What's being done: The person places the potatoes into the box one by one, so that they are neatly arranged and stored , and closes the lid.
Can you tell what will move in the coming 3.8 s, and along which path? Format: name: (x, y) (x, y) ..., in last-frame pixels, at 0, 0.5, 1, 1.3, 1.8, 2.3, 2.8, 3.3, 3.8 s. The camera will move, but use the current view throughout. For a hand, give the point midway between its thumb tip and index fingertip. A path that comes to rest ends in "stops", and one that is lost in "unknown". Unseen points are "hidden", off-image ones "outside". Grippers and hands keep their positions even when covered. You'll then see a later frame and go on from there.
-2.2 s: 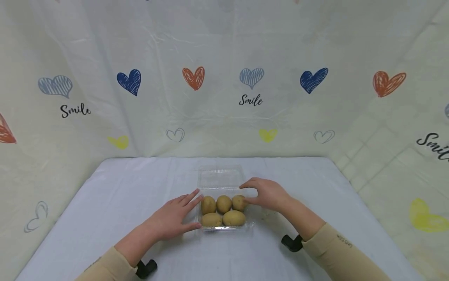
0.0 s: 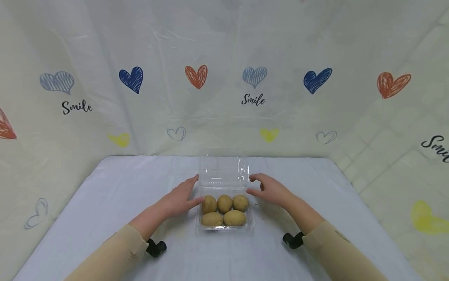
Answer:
clear plastic clamshell box: (224, 197) (224, 202) (225, 208) stops
right hand: (254, 185) (260, 196) (263, 202) (264, 205) (261, 209) (258, 209) stops

